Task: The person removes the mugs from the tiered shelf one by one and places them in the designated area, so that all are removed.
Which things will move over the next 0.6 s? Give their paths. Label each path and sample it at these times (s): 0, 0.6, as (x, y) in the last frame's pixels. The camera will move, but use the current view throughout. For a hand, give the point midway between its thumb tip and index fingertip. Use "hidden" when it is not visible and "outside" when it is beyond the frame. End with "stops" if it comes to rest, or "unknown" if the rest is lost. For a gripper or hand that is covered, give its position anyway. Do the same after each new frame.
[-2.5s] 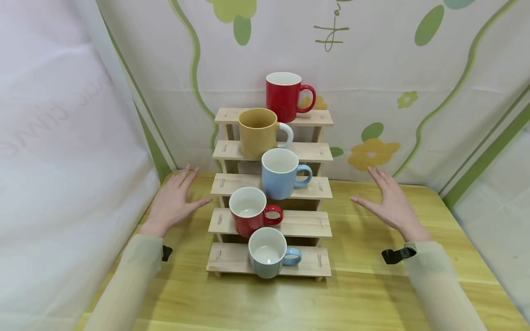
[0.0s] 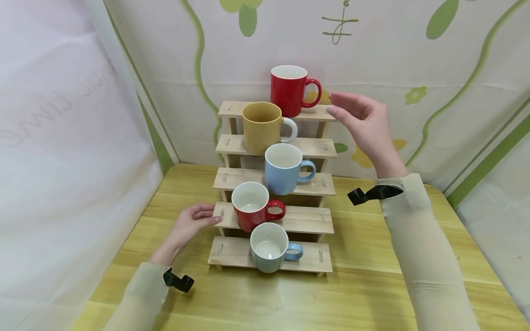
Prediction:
right hand: (333, 100) (325, 76)

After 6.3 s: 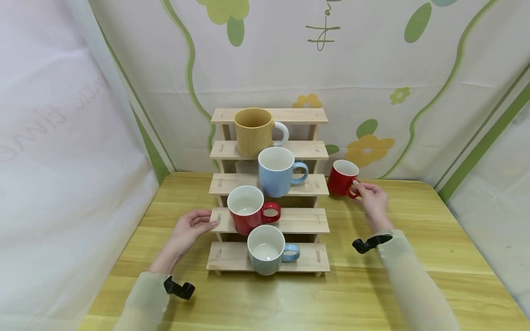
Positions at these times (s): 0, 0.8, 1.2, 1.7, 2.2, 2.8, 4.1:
right hand: (357, 183) (349, 187) (349, 189) (360, 169) (363, 136) (325, 123) (276, 123)

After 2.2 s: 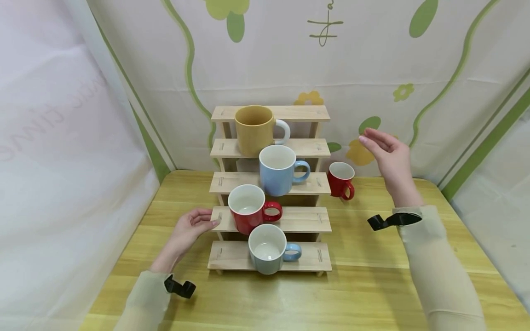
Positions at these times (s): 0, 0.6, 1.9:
right hand: (366, 133) (327, 120) (278, 121)

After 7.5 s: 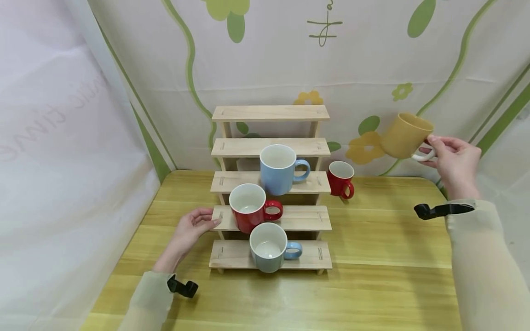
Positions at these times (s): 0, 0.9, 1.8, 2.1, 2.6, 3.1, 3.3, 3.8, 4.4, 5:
yellow mug with white handle: (407, 136) (383, 173) (373, 178) stops
right hand: (432, 136) (403, 174) (389, 180) (386, 181) (383, 183) (382, 184) (381, 185) (380, 186) (380, 186) (393, 169)

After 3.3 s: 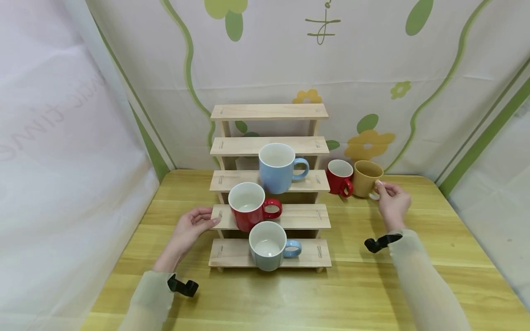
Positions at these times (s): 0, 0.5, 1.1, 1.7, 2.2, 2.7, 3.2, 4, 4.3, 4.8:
right hand: (380, 183) (379, 185) (379, 184) (392, 167) (387, 149) (356, 142) (327, 151) (308, 163) (302, 162) (298, 161)

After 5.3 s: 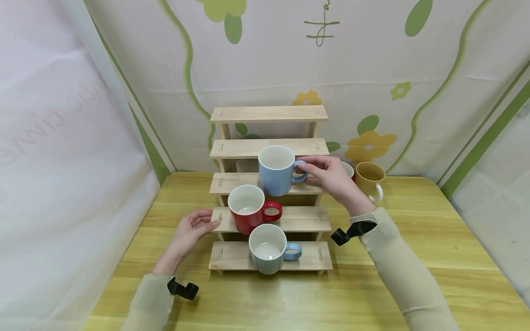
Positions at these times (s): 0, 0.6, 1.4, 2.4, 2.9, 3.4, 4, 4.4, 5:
light blue mug: (277, 170) (276, 170) (278, 170) (301, 168) (325, 168) (352, 161) (380, 154) (402, 148) (427, 139)
right hand: (298, 163) (298, 164) (300, 167) (324, 168) (352, 169) (381, 165) (412, 160) (434, 155) (459, 148)

